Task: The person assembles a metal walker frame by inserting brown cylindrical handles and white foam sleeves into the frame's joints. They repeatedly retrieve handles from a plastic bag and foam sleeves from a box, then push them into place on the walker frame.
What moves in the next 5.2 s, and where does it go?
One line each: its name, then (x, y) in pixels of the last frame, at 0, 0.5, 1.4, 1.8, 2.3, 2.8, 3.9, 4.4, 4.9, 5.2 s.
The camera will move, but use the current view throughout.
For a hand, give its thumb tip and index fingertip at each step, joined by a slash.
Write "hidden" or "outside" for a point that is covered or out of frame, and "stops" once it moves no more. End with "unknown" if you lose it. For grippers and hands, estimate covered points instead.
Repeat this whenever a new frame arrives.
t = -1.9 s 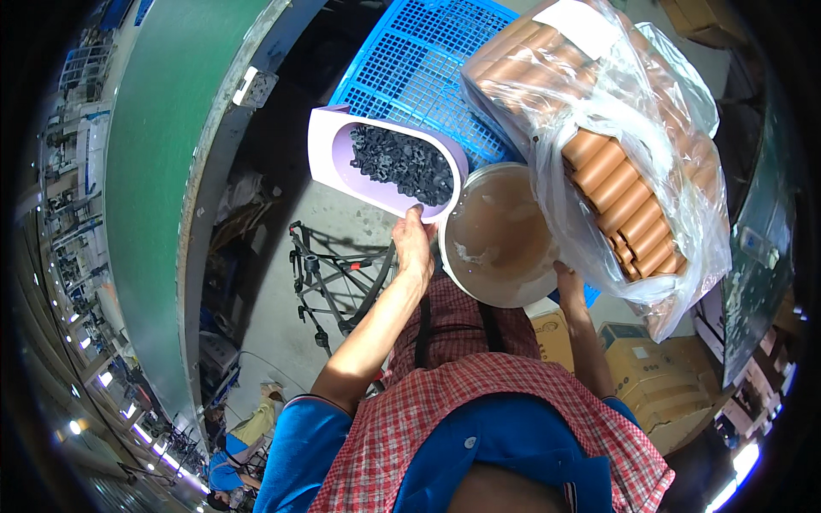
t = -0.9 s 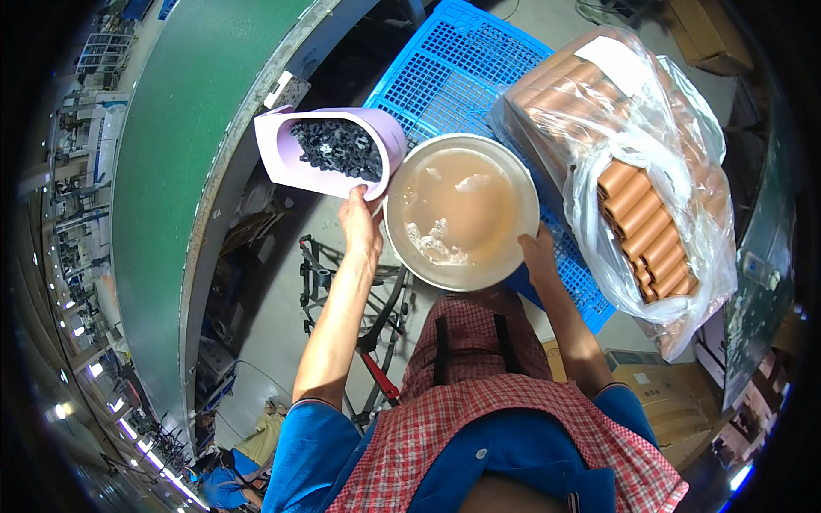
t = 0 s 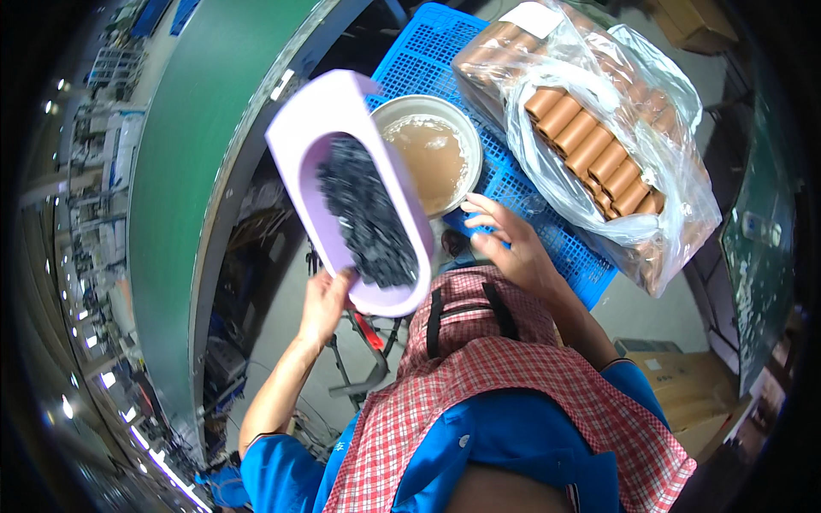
lilac bin of black plastic parts: (353, 199) (513, 274) (494, 220) stops
black metal walker frame: (353, 331) (353, 331) (353, 331) (353, 331) (354, 345) (351, 327) (362, 326) (367, 320) (345, 338) (347, 337)
brown tubular handle grip: hidden hidden hidden hidden (590, 111) (410, 162) (295, 337) (293, 363) (393, 339) (402, 361)
brown tubular handle grip: hidden hidden hidden hidden (601, 131) (422, 176) (389, 340) (394, 319) (317, 351) (339, 370)
left hand: (350, 269)/(358, 273) (479, 308)/(474, 318) (429, 342)/(437, 334) (322, 394)/(339, 353) (340, 366)/(366, 368) (350, 365)/(391, 366) (380, 329)/(394, 325) (390, 312)/(400, 303) (339, 351)/(349, 339) (361, 367)/(371, 361)
right hand: (469, 244)/(473, 198) (537, 263)/(529, 243) (549, 240)/(542, 235) (571, 144)/(556, 110) (615, 82)/(610, 54) (415, 150)/(415, 136) (256, 335)/(283, 327) (302, 380)/(315, 362) (410, 355)/(404, 330) (412, 338)/(401, 338)

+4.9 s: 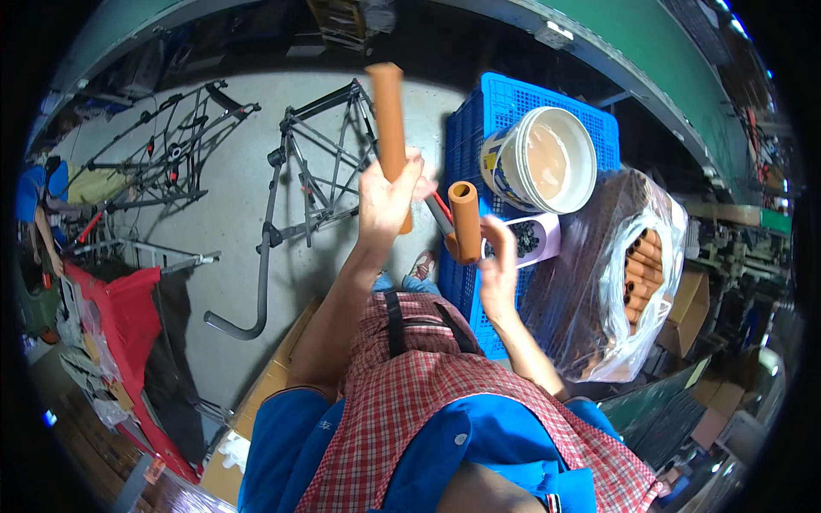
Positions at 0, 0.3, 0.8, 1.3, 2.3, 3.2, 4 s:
black metal walker frame: (327, 167) (332, 169) (334, 172) (346, 164) (351, 152) (323, 183) (331, 183)
brown tubular handle grip: (464, 223) (463, 250) (441, 252) (510, 170) (516, 163) (504, 164) (523, 144)
brown tubular handle grip: (391, 144) (425, 188) (405, 202) (387, 204) (280, 263) (341, 256) (367, 176)
left hand: (428, 172)/(433, 176) (474, 213)/(480, 219) (450, 213)/(457, 231) (398, 209)/(417, 212) (254, 296)/(267, 266) (261, 282)/(297, 275) (273, 422)/(270, 432)
right hand: (473, 252)/(475, 229) (472, 241)/(451, 230) (435, 238)/(417, 235) (483, 182)/(454, 185) (312, 248)/(292, 269) (321, 263)/(309, 264) (319, 216)/(310, 237)

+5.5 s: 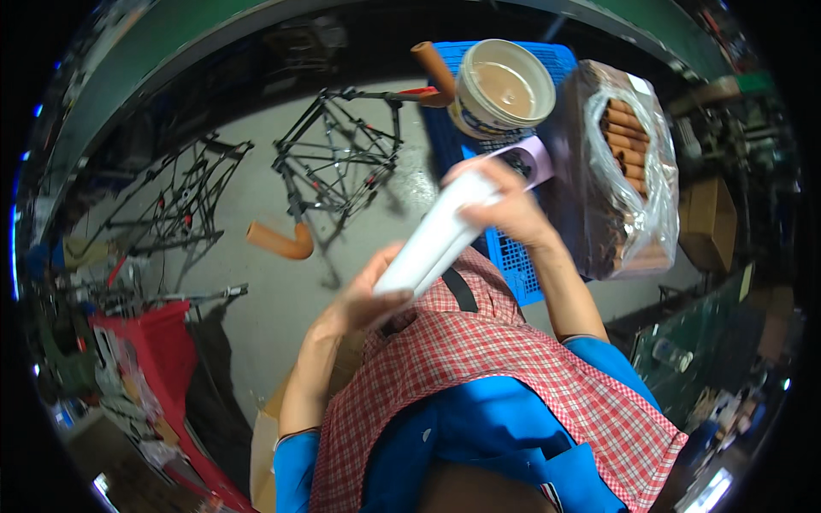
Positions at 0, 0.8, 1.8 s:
brown tubular handle grip: (436, 74) (436, 74) (466, 125)
brown tubular handle grip: (282, 241) (282, 241) (305, 267)
white foam sleeve: (427, 231) (539, 71) (418, 30)
white foam sleeve: (443, 246) (540, 88) (431, 122)
left hand: (402, 288)/(402, 252) (397, 114)/(405, 115) (418, 102)/(437, 102)
right hand: (473, 212)/(466, 178) (548, 74)/(564, 67) (398, 16)/(394, 6)

